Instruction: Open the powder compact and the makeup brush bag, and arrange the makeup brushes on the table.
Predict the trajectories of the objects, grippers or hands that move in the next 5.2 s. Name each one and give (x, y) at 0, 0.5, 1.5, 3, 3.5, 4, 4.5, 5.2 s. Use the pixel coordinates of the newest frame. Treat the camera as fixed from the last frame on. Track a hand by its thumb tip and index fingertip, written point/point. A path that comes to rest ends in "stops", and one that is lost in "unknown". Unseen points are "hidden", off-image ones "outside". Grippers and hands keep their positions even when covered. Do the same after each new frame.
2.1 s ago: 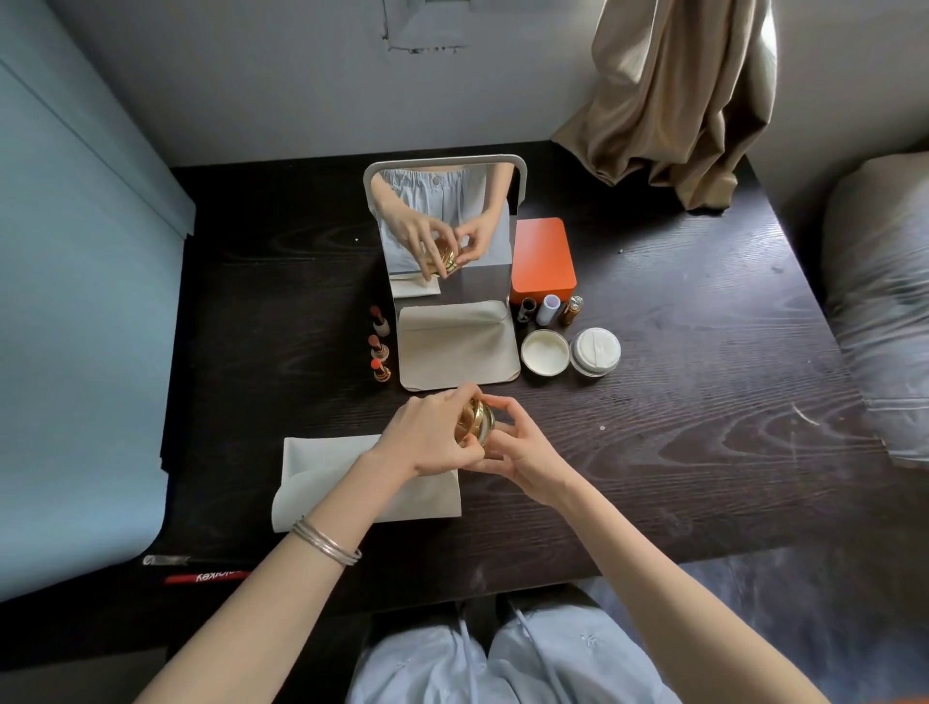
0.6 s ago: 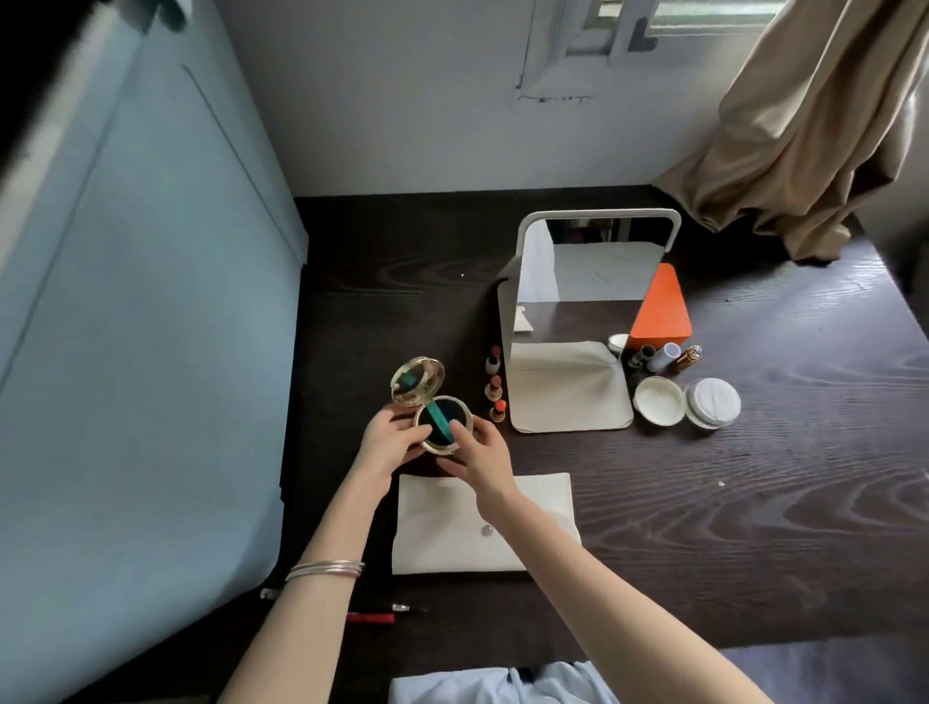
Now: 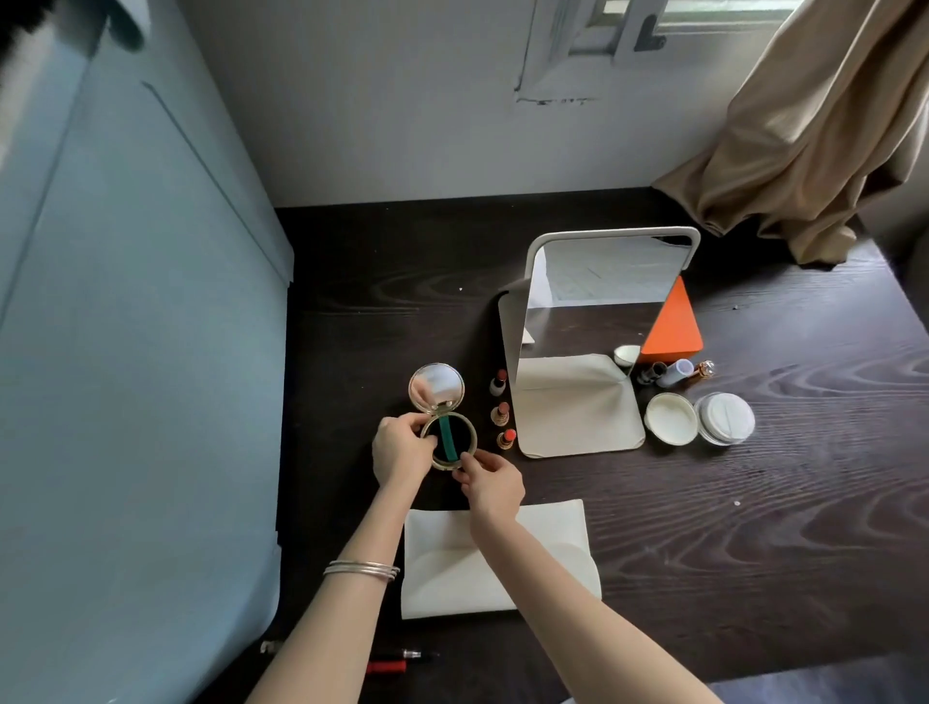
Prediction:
red eyeliner pen: (385, 666) (385, 666) (385, 666) (385, 666) (385, 666) (385, 666) (385, 666) (410, 683)
black eyebrow pencil: (374, 653) (374, 653) (374, 653) (338, 697) outside outside outside outside
left hand: (430, 434)/(427, 414) (428, 429)/(413, 404) (370, 590)/(383, 546) outside outside outside outside outside
right hand: (465, 453)/(468, 453) (465, 449)/(471, 450) (396, 552)/(398, 549) (387, 640)/(386, 628) outside outside (425, 692)/(419, 684) (418, 624)/(409, 615)

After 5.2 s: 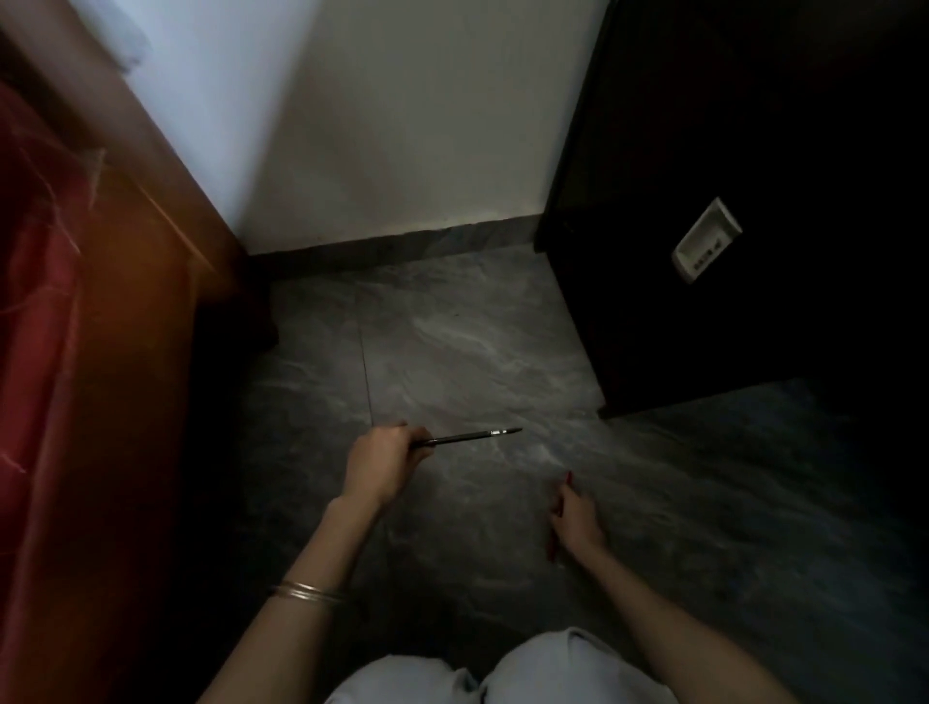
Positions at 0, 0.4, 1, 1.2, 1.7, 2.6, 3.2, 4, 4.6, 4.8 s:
red eyeliner pen: (559, 515) (600, 474) hidden hidden hidden hidden hidden hidden hidden hidden
black eyebrow pencil: (450, 438) (479, 425) hidden hidden hidden hidden hidden hidden hidden hidden
left hand: (433, 444)/(430, 438) (451, 433)/(450, 422) unknown
right hand: (554, 517)/(557, 498) (595, 492)/(600, 472) unknown

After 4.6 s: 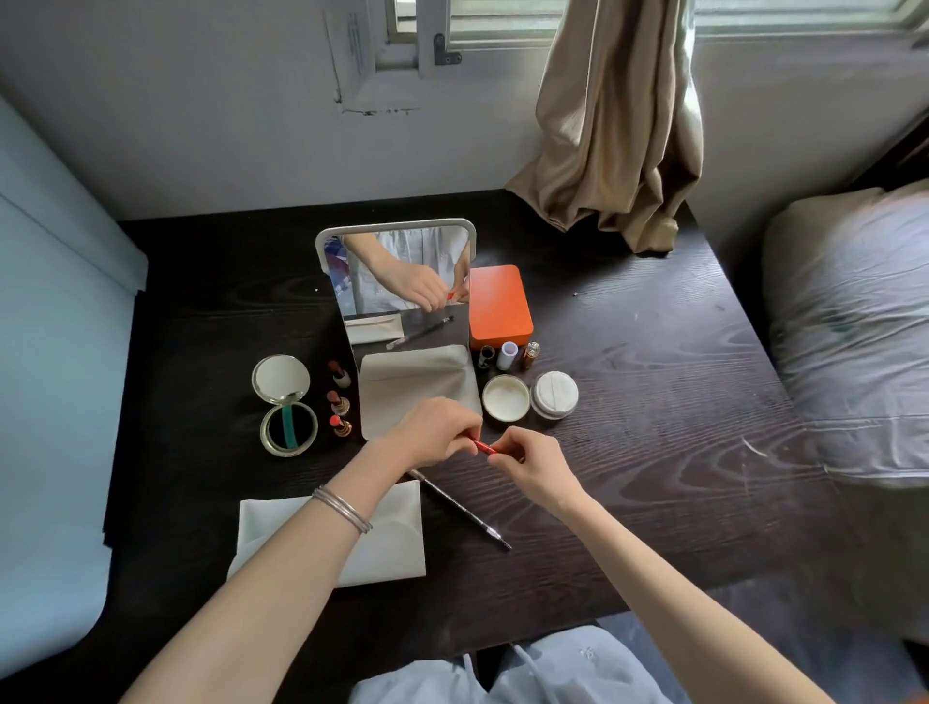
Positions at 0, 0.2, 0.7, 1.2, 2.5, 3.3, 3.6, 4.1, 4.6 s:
red eyeliner pen: (493, 451) (492, 452) (496, 452) (498, 454) (500, 444) (487, 433) stops
red pen cap: hidden hidden hidden hidden (436, 454) (463, 435) (464, 435) (469, 425) (502, 418)
left hand: (478, 442)/(472, 438) (477, 444)/(473, 440) (480, 448)/(477, 444) (477, 453)/(472, 452) (442, 457)/(436, 454) (470, 438)/(464, 440) (472, 439)/(467, 438) (475, 433)/(476, 423) (492, 431)/(498, 420)
right hand: (489, 458)/(494, 458) (488, 458)/(493, 458) (493, 458)/(497, 458) (496, 458)/(498, 457) (499, 454)/(493, 435) (487, 434)/(488, 426) (485, 432)/(493, 422) (477, 432)/(475, 412) (498, 426)/(498, 419)

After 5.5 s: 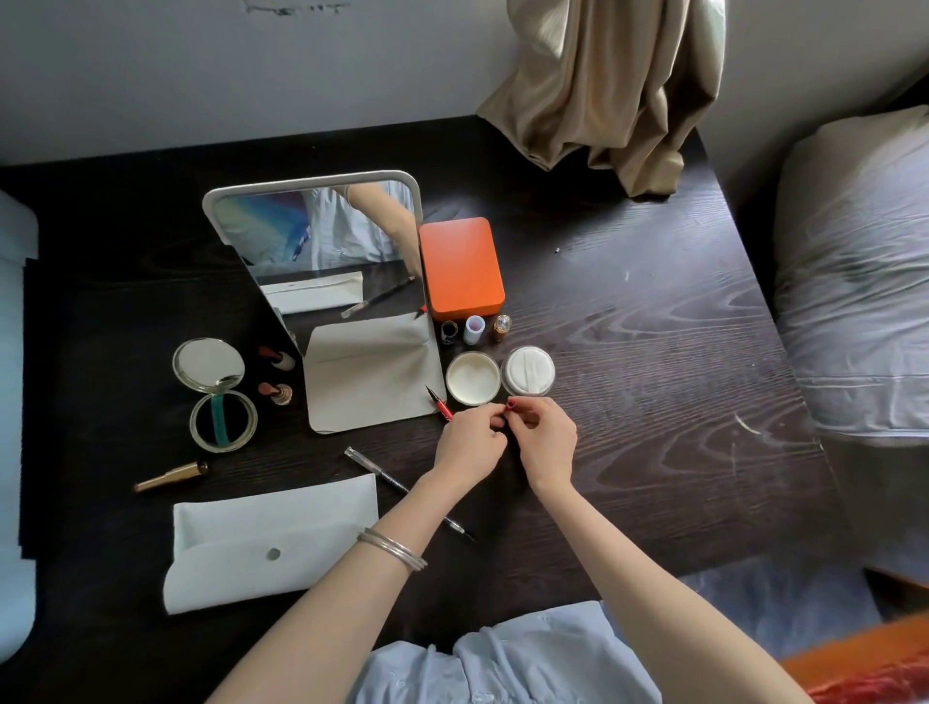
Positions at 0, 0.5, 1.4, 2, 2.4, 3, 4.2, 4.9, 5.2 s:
black eyebrow pencil: (406, 491) (406, 491) (406, 491) (406, 491) (406, 491) (406, 491) (401, 495) (481, 501) (430, 476)
gold lipstick with orange-red tip: (173, 476) (173, 476) (171, 482) (209, 465) (289, 440) (290, 428) (277, 424) stops
left hand: (496, 433)/(508, 402) (494, 432)/(503, 402) (144, 508)/(140, 475) (190, 473)/(190, 450) (249, 462)/(225, 389) (280, 437)/(278, 425) (376, 498)/(389, 477) (401, 507)/(404, 518) (442, 460)/(445, 478)
right hand: (508, 411)/(508, 400) (508, 419)/(512, 402) (195, 501)/(195, 483) (208, 474)/(209, 453) (287, 461)/(287, 444) (285, 429)/(289, 419) (411, 494)/(419, 487) (487, 501)/(489, 500) (453, 485)/(444, 474)

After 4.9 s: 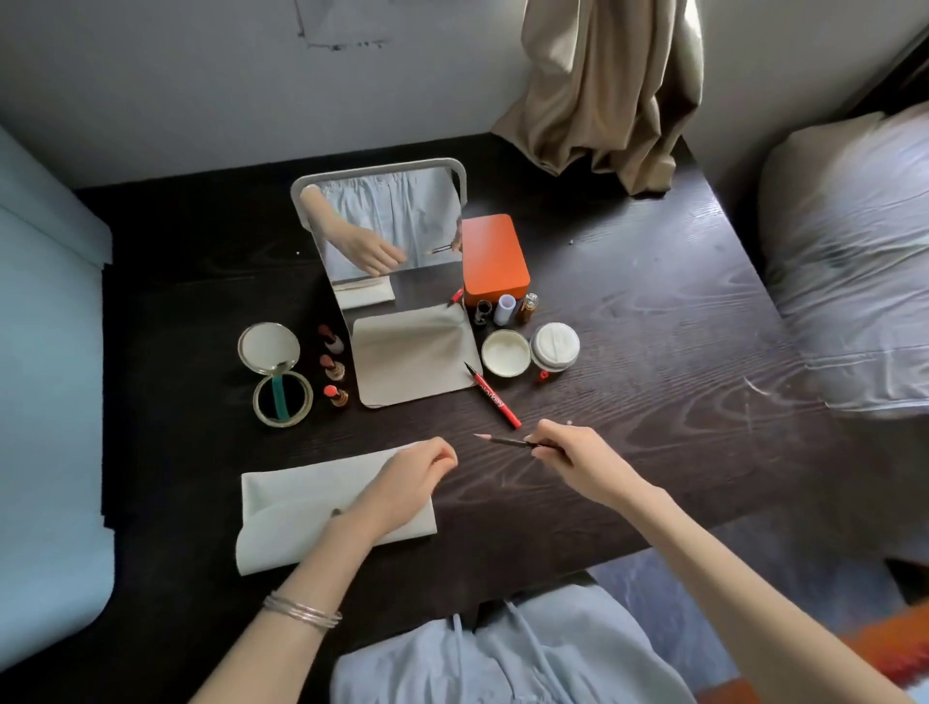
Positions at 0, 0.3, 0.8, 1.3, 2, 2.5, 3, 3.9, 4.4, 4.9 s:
black eyebrow pencil: (530, 443) (483, 424) (476, 414) (481, 409) (496, 426) stops
clear pencil cap: hidden hidden hidden hidden (495, 412) (544, 397) (540, 397) (525, 377) stops
left hand: (454, 460)/(458, 471) (486, 420)/(490, 437) (474, 408)/(471, 416) (476, 399)/(477, 411) (492, 421)/(494, 405) (552, 401)/(548, 393) (545, 399)/(542, 392) (527, 377)/(521, 372) (526, 380)/(519, 375) (522, 388)/(514, 372)
right hand: (532, 451)/(533, 451) (498, 442)/(489, 433) (482, 416)/(484, 411) (491, 408)/(492, 399) (500, 417)/(492, 403) (547, 404)/(547, 387) (549, 405)/(549, 385) (529, 402)/(524, 374) (529, 404)/(524, 375) (537, 407)/(534, 377)

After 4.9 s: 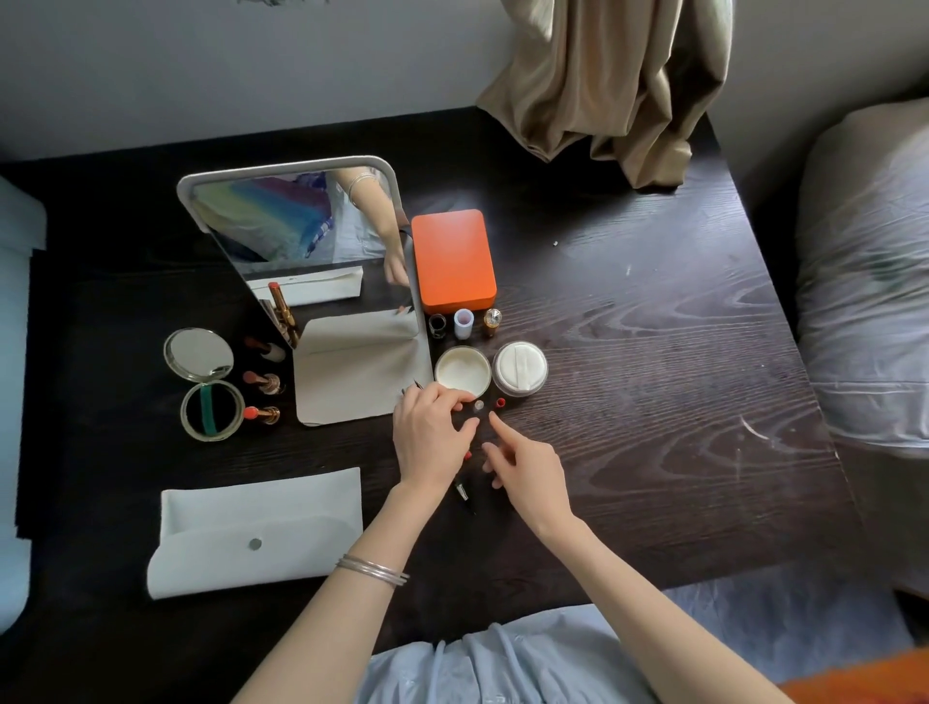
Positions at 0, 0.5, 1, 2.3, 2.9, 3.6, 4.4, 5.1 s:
white makeup brush bag: (255, 534) (255, 534) (254, 536) (304, 587) (303, 586) (305, 560) (306, 560) (293, 556)
bunch of pink makeup brushes: hidden hidden hidden hidden (305, 571) (304, 545) (313, 537) (321, 568)
left hand: (475, 417)/(468, 398) (333, 500)/(332, 482) (248, 548)/(235, 510) (275, 637)/(307, 563) (283, 527)/(314, 504) (281, 512)/(310, 491) (276, 516)/(310, 493) (248, 535)/(299, 500)
right hand: (487, 441)/(489, 405) (370, 502)/(363, 483) (276, 537)/(277, 511) (265, 650)/(288, 651) (322, 612)/(305, 569) (311, 551)/(317, 508) (309, 520)/(314, 485) (337, 588)/(318, 583)

